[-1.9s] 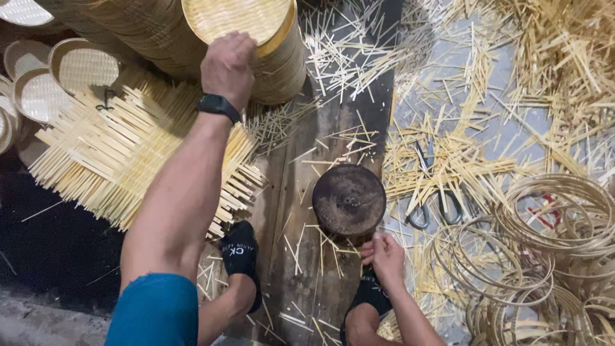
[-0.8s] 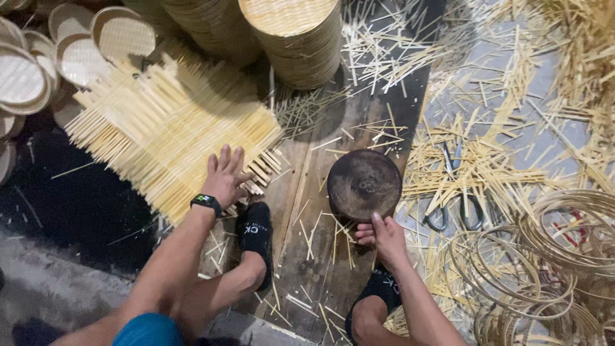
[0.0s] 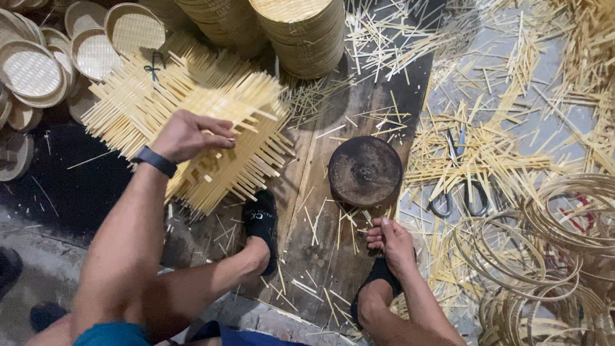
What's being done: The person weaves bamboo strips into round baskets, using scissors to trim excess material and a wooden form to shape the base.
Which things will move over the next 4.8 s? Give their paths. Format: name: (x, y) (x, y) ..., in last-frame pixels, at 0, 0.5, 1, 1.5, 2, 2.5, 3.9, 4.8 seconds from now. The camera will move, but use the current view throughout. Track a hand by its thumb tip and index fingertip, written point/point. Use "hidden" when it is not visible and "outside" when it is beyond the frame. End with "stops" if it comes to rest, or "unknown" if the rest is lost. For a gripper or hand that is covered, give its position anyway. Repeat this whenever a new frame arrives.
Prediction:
woven bamboo mat: (216, 120) (216, 124) (364, 172) (373, 167) (380, 166) stops
thin bamboo hoop: hidden hidden hidden hidden hidden (508, 253) (401, 200) (370, 176)
left hand: (227, 145)/(228, 135) (230, 132)/(233, 129) (359, 240)/(371, 227) (352, 186)/(338, 162) (357, 192)/(374, 174) (359, 211)/(374, 188) (357, 154)/(357, 170) (338, 163)/(334, 158)
right hand: (385, 219)/(374, 223) (386, 220)/(374, 223) (413, 209)/(412, 211) (426, 206)/(441, 197) (392, 198)/(410, 188) (507, 256)/(507, 259) (471, 180)/(457, 197) (410, 180)/(413, 177)

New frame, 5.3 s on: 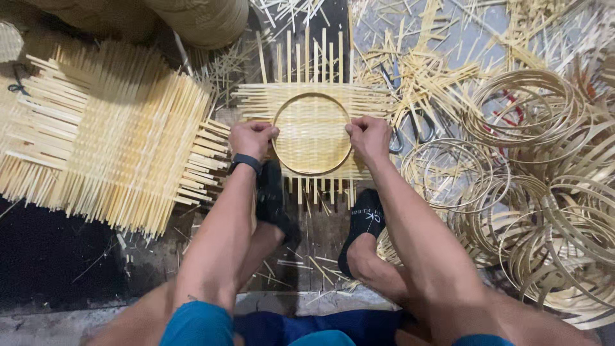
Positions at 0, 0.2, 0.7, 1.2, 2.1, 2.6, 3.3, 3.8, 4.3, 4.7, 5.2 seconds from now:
round dark wooden form: hidden hidden hidden hidden hidden (342, 118) (296, 154) (292, 146) (298, 142) (305, 146) (303, 143)
large metal scissors: (402, 111) (402, 111) (402, 111) (402, 111) (402, 111) (402, 111) (389, 124) (386, 152) (340, 130) (348, 128) (360, 125)
woven bamboo mat: (312, 127) (312, 127) (312, 127) (314, 123) (313, 129) (335, 96) (305, 157) (298, 145) (301, 141) (309, 141) (306, 135)
thin bamboo hoop: (311, 134) (312, 133) (312, 137) (316, 138) (310, 143) (340, 116) hidden hidden hidden hidden hidden
left hand: (275, 130)/(268, 127) (276, 129)/(270, 127) (277, 133)/(273, 129) (313, 99)/(312, 96) (310, 95)/(304, 103) (351, 110)/(337, 85) (295, 155)/(267, 140) (319, 166)/(298, 124) (318, 156)/(295, 123) (317, 169)/(315, 130) (317, 172)/(304, 129)
right hand: (349, 126)/(355, 122) (350, 126)/(354, 123) (347, 130)/(352, 127) (296, 184)/(295, 145) (329, 99)/(334, 124) (490, 106)/(500, 126) (387, 128)/(390, 126) (373, 166)/(381, 175) (349, 145)/(364, 132) (361, 144)/(373, 123) (370, 136)/(381, 125)

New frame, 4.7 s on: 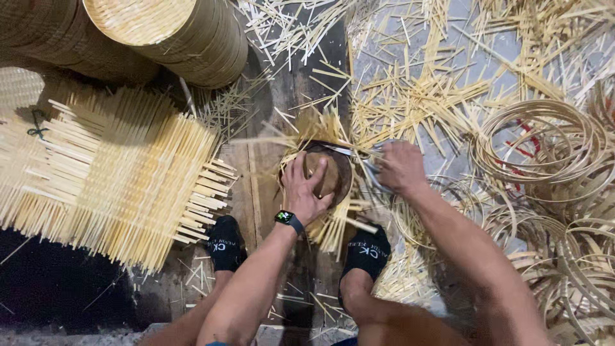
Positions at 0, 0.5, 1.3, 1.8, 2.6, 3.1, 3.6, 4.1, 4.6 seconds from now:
large metal scissors: (363, 157) (376, 153) (378, 157) (360, 153) (363, 158) (370, 153) (363, 158) (395, 144) (426, 118)
thin bamboo hoop: hidden hidden hidden (312, 174) (313, 175) (321, 183) (316, 186) stops
left hand: (331, 198)/(328, 160) (330, 201)/(317, 160) (337, 192)/(313, 153) (327, 200)/(324, 159) (331, 197)/(315, 154) (335, 207)/(335, 169) (310, 216)/(338, 188) (311, 217)/(342, 189) (293, 141)/(293, 147)
right hand: (377, 172)/(390, 151) (388, 163)/(399, 152) (391, 160)/(398, 149) (383, 156)/(389, 145) (383, 160)/(390, 153) (384, 166)/(387, 147) (386, 164)/(391, 160) (399, 139)/(396, 128) (410, 156)/(420, 150)

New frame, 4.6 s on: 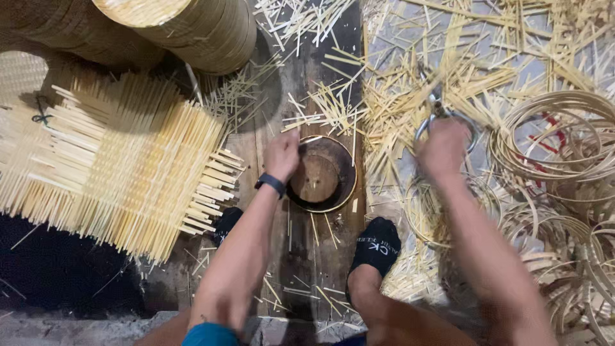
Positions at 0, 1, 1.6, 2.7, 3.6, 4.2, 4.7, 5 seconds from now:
round dark wooden form: (320, 174) (327, 184) (327, 174) (370, 202) (340, 188) (333, 171) (321, 163) (321, 163)
woven bamboo mat: hidden hidden hidden (284, 160) outside outside stops
woven bamboo mat: (136, 168) (136, 168) (136, 168) (136, 168) (136, 168) (136, 168) (127, 171) (174, 145)
thin bamboo hoop: (320, 175) (327, 184) (327, 175) (285, 159) outside hidden hidden hidden
left hand: (296, 132)/(297, 137) (294, 179)/(293, 175) (309, 196)/(312, 195) (323, 172)/(319, 159) (148, 26)/(163, 20) (196, 149)/(189, 120) (199, 184)/(200, 180) (183, 182)/(193, 174)
right hand: (420, 147)/(431, 141) (365, 180)/(366, 182) (355, 188)/(357, 193) (384, 205)/(380, 196) (382, 192)/(362, 204) (364, 187)/(347, 190) (349, 195)/(341, 206) (372, 179)/(358, 189)

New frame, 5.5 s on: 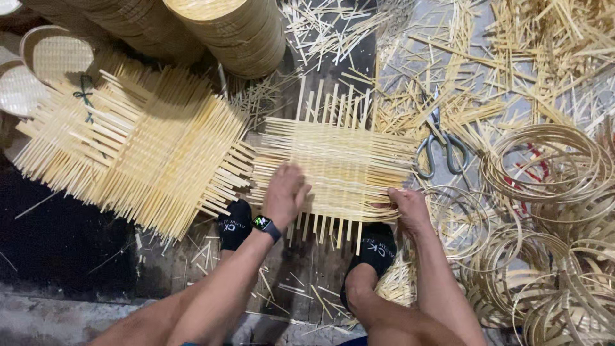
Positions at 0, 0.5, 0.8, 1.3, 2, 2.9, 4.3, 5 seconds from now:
woven bamboo mat: (332, 168) (331, 168) (336, 163) (344, 167) (337, 164) stops
thin bamboo hoop: hidden hidden hidden hidden (494, 222) (367, 256) (340, 173) (341, 172)
left hand: (310, 193)/(302, 183) (313, 190)/(299, 170) (317, 190)/(309, 172) (334, 180)/(326, 159) (362, 191)/(356, 175) (339, 144)/(343, 196) (306, 163)/(304, 156) (307, 170)/(301, 164)
right hand: (391, 191)/(381, 194) (350, 193)/(363, 179) (410, 186)/(418, 179) (471, 194)/(474, 189) (546, 179)/(544, 185) (354, 201)/(351, 193) (375, 172)/(380, 169) (377, 166)/(379, 161)

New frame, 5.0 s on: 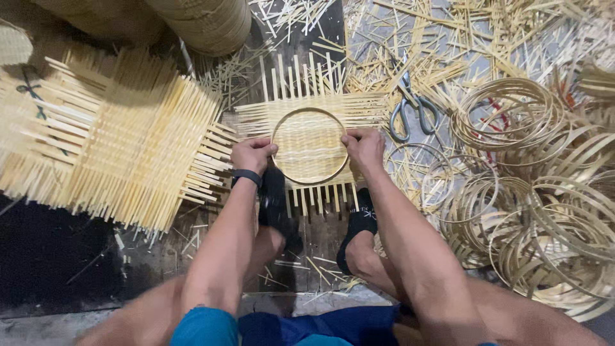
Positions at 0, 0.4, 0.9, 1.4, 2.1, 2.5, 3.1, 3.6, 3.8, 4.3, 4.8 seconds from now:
round dark wooden form: hidden hidden hidden hidden hidden (328, 157) (299, 159) (306, 143) (306, 144) (311, 148) (312, 152)
large metal scissors: (408, 101) (408, 101) (408, 101) (408, 101) (408, 101) (408, 101) (398, 109) (380, 160) (353, 148) (356, 138) (363, 137)
woven bamboo mat: (307, 137) (307, 137) (302, 140) (309, 137) (310, 146) (335, 154) (305, 158) (310, 144) (310, 145) (316, 147) (314, 150)
thin bamboo hoop: (309, 146) (310, 149) (309, 151) (311, 149) (309, 148) (329, 157) hidden hidden hidden hidden (312, 152)
left hand: (275, 148)/(268, 142) (276, 150)/(271, 145) (284, 128)/(280, 117) (301, 113)/(302, 113) (320, 129)/(306, 104) (324, 185)/(332, 183) (323, 166)/(292, 136) (325, 163)/(309, 124) (326, 161)/(303, 127) (320, 172)/(314, 133) (324, 169)/(299, 129)
right hand: (345, 137)/(346, 131) (346, 139)/(349, 135) (301, 174)/(312, 136) (293, 184)/(290, 151) (371, 87)/(370, 98) (426, 138)/(431, 142) (390, 132)/(388, 127) (374, 174)/(385, 164) (356, 161)/(373, 151) (368, 144)/(376, 144) (371, 145)/(382, 136)

